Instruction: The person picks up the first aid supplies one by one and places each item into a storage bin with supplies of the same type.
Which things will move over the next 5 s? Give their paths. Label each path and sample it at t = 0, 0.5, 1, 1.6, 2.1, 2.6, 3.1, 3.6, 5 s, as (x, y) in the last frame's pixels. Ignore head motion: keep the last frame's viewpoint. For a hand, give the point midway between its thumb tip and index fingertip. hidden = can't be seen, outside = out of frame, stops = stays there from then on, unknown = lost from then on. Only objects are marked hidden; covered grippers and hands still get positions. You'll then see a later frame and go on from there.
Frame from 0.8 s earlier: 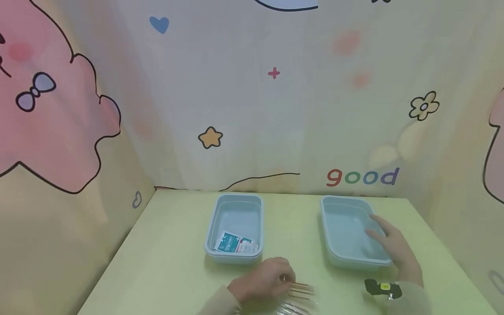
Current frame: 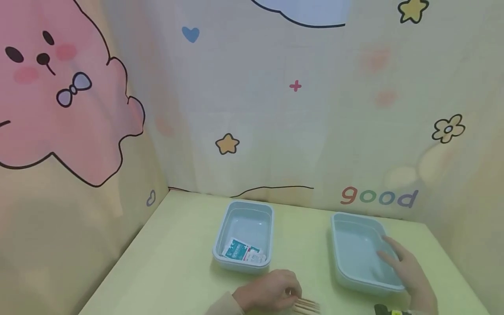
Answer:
clear packet of five cotton swabs: (304, 305) (303, 307) (303, 304) (304, 300) (305, 293) (304, 288) (304, 281) (305, 271) (325, 256)
left hand: (299, 290) (299, 291) (298, 289) (298, 285) (298, 280) (298, 276) (299, 268) (301, 259) (320, 245)

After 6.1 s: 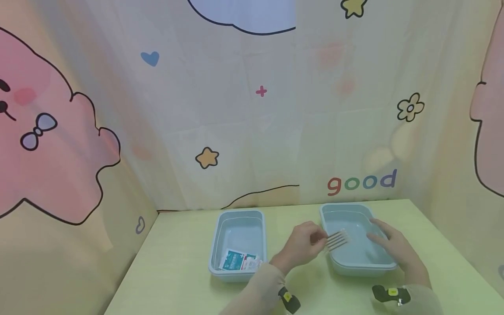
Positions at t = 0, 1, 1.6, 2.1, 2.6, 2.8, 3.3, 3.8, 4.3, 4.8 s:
clear packet of five cotton swabs: (335, 241) (343, 244) (342, 251) (339, 255) stops
left hand: (326, 234) (333, 236) (331, 237) (333, 235) (328, 236) (327, 240) (320, 263) (309, 287) (300, 294) (297, 293)

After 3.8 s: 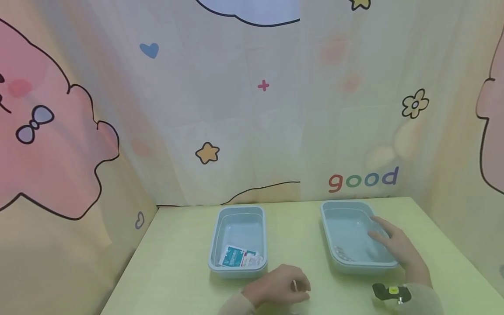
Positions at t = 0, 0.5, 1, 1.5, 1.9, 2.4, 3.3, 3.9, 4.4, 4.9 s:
clear packet of three cotton swabs: hidden hidden hidden hidden hidden hidden hidden hidden (302, 309) (310, 290)
left hand: (309, 285) (300, 292) (297, 291) (297, 296) (299, 302) (299, 308) (299, 314) outside (301, 304) (304, 280)

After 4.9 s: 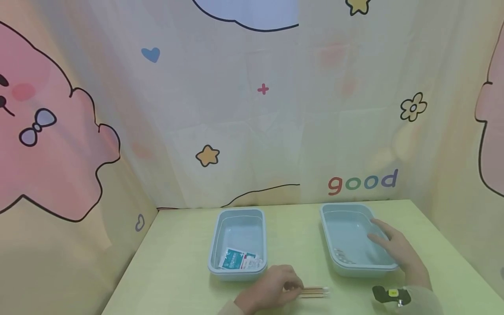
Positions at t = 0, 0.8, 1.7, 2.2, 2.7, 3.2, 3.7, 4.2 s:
clear packet of three cotton swabs: (310, 292) (322, 271) (331, 257) (334, 254) (340, 251) (345, 248) stops
left hand: (304, 283) (314, 263) (322, 251) (325, 249) (331, 245) (334, 243) stops

